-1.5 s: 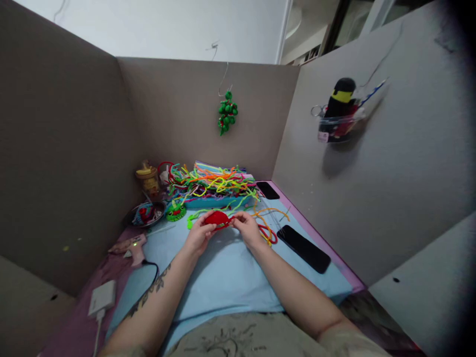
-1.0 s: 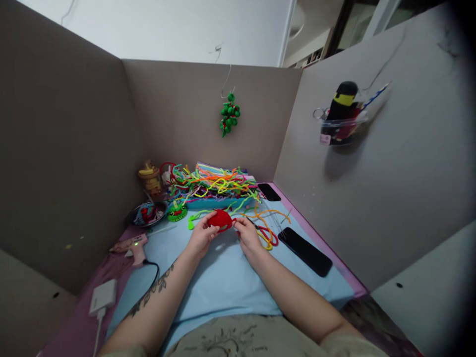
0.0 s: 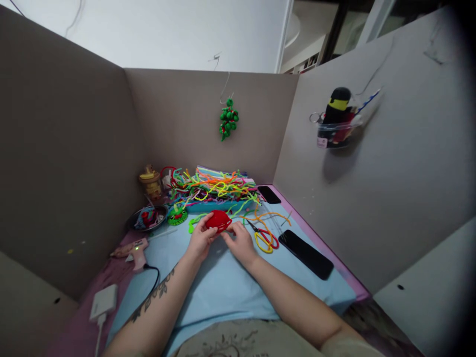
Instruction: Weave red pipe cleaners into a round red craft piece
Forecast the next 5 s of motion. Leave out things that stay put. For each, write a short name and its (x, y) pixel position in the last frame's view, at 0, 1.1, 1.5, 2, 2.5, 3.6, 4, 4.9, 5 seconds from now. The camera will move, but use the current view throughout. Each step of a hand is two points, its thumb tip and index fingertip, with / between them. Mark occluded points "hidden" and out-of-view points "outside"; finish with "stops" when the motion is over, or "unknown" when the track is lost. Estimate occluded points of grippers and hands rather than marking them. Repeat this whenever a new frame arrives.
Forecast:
round red pipe cleaner craft piece: (218, 221) (218, 219) (220, 219) (220, 220) (223, 223) (222, 224) (217, 218) (233, 219) (233, 217)
left hand: (219, 228)/(213, 214) (220, 229)/(214, 214) (222, 229)/(218, 215) (224, 230)/(219, 215) (225, 231)/(221, 217) (224, 229)/(219, 222) (217, 225)/(212, 217) (197, 208)/(185, 199) (182, 198)/(178, 193)
right hand: (225, 233)/(226, 234) (226, 230)/(229, 227) (228, 227)/(232, 223) (229, 226)/(231, 225) (231, 225)/(233, 232) (240, 219)/(241, 215) (232, 224)/(235, 221) (243, 217)/(242, 216) (245, 217)/(245, 216)

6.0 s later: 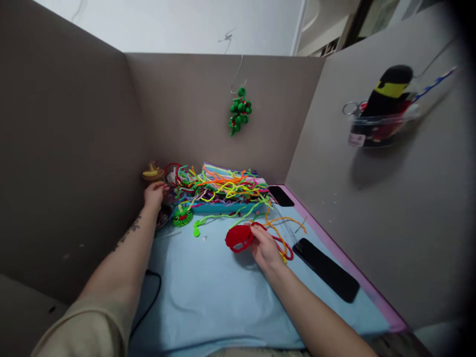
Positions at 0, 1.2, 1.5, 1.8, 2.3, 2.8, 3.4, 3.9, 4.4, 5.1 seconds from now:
round red pipe cleaner craft piece: (239, 238) (243, 244) (247, 245) (245, 248) (242, 249) (247, 232) (236, 233) (241, 228) (235, 228) (230, 225)
right hand: (251, 226)/(250, 226) (253, 235)/(252, 236) (256, 234)/(258, 236) (253, 236)/(254, 238) (248, 239)/(247, 238) (259, 224)/(259, 222) (250, 232)/(251, 237) (251, 228)/(252, 234) (245, 234)/(246, 238) (250, 229)/(246, 227)

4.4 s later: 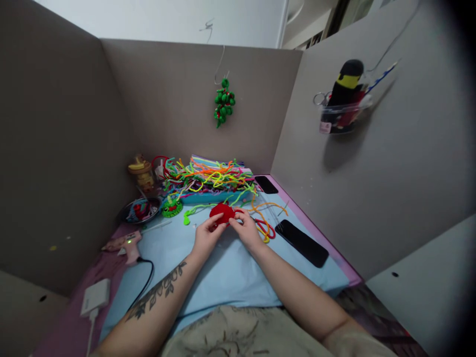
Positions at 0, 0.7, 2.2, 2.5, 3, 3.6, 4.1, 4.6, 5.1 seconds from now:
left hand: (226, 224)/(224, 215) (220, 219)/(219, 214) (219, 220)/(217, 215) (221, 222)/(219, 218) (220, 222)/(219, 217) (220, 219)/(216, 209) (221, 220)/(218, 209) (217, 218)/(215, 213) (217, 218)/(215, 213)
right hand: (230, 218)/(232, 223) (235, 214)/(232, 213) (235, 219)/(238, 222) (237, 216)/(237, 218) (236, 217)/(236, 215) (235, 217)/(240, 216) (231, 218)/(237, 216) (231, 218)/(234, 216) (229, 219)/(233, 217)

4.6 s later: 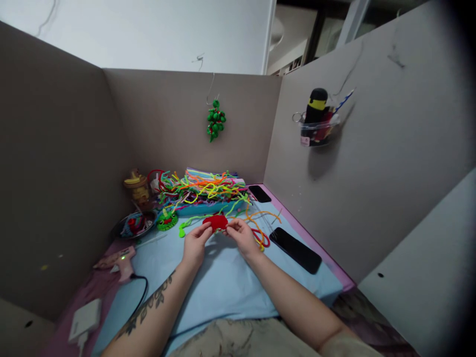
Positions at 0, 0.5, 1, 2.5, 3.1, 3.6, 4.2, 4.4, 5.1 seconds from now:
right hand: (227, 228)/(230, 226) (225, 230)/(229, 227) (225, 230)/(228, 228) (225, 237)/(217, 226) (223, 236)/(218, 226) (222, 234)/(220, 226) stops

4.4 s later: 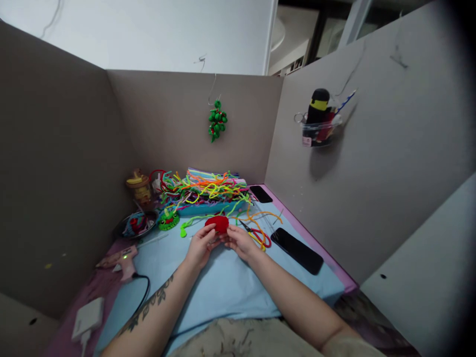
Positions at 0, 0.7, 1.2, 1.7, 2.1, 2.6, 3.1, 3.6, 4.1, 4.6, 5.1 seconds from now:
round red pipe cleaner craft piece: (217, 225) (215, 225) (216, 226) (216, 226) (219, 226) (217, 225) (215, 230) (226, 235) (226, 241) (224, 241) (221, 239)
left hand: (217, 231)/(215, 226) (214, 229)/(212, 224) (216, 230)/(214, 225) (215, 230)/(213, 225) (216, 231)/(215, 220) (217, 232)/(215, 221) (219, 234)/(213, 225) (216, 230)/(213, 221) (230, 246)/(222, 222) (232, 249)/(223, 224) (230, 246)/(219, 220)
right hand: (225, 230)/(223, 231) (227, 233)/(223, 229) (226, 232)/(224, 231) (225, 232)/(222, 231) (227, 230)/(224, 229) (227, 231)/(225, 229) (223, 236)/(221, 235) (236, 224)/(233, 225) (227, 235)/(225, 233) (226, 238)/(225, 240) (223, 238)/(223, 234)

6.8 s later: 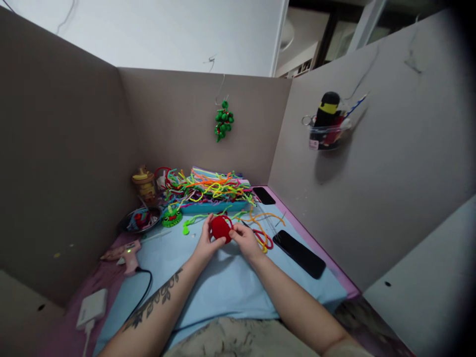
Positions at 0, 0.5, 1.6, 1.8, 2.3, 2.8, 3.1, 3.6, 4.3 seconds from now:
left hand: (226, 236)/(214, 214) (221, 229)/(219, 219) (216, 230)/(210, 212) (216, 228)/(212, 213) (225, 239)/(214, 214) (228, 247)/(221, 216) (215, 225)/(211, 213) (214, 226)/(213, 217) (215, 229)/(216, 217)
right hand: (229, 231)/(234, 238) (230, 228)/(229, 236) (223, 238)/(222, 233) (221, 243)/(222, 243) (220, 244)/(220, 244) (227, 234)/(228, 222) (234, 225)/(236, 219) (237, 225)/(234, 218) (230, 234)/(229, 222)

